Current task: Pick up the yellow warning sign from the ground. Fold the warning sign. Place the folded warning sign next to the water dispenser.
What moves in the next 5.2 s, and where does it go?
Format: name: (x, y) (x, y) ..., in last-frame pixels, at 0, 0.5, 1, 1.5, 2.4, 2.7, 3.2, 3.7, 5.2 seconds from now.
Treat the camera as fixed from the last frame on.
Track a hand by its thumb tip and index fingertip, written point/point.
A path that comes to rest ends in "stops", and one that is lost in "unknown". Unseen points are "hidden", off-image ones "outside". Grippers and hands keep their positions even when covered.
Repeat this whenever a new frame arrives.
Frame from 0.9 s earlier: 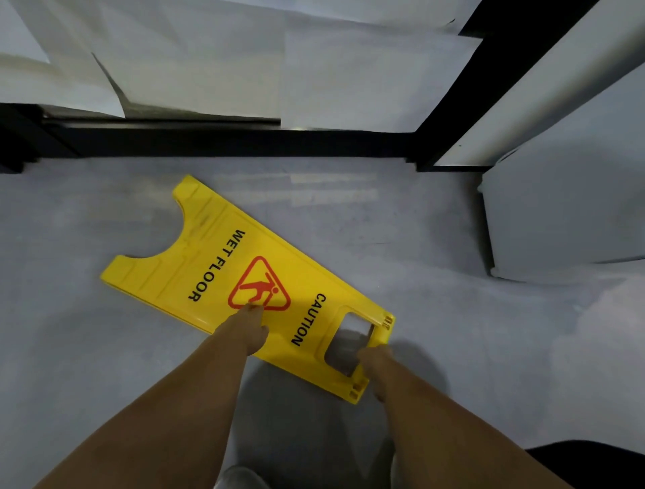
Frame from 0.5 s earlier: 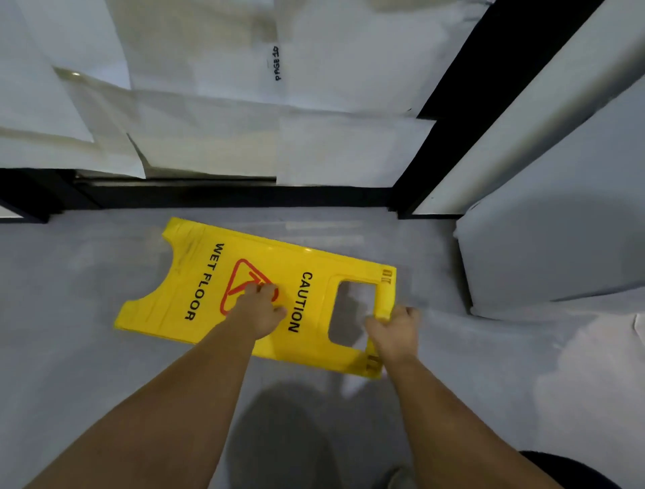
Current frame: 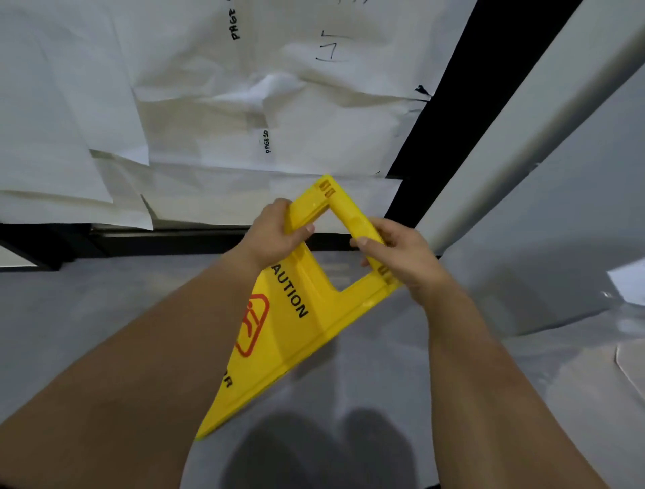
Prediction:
yellow wet floor warning sign: (277, 302) (264, 269) (234, 264) (292, 308) (416, 487) outside outside outside outside
left hand: (313, 225)/(294, 212) (254, 184)/(233, 177) (143, 120)/(182, 189) (211, 229)/(211, 280) (344, 483)/(244, 476) outside outside outside outside
right hand: (357, 242)/(354, 229) (339, 221)/(338, 209) (341, 174)/(328, 206) (370, 227)/(374, 232) (536, 426)/(503, 408) outside outside outside outside

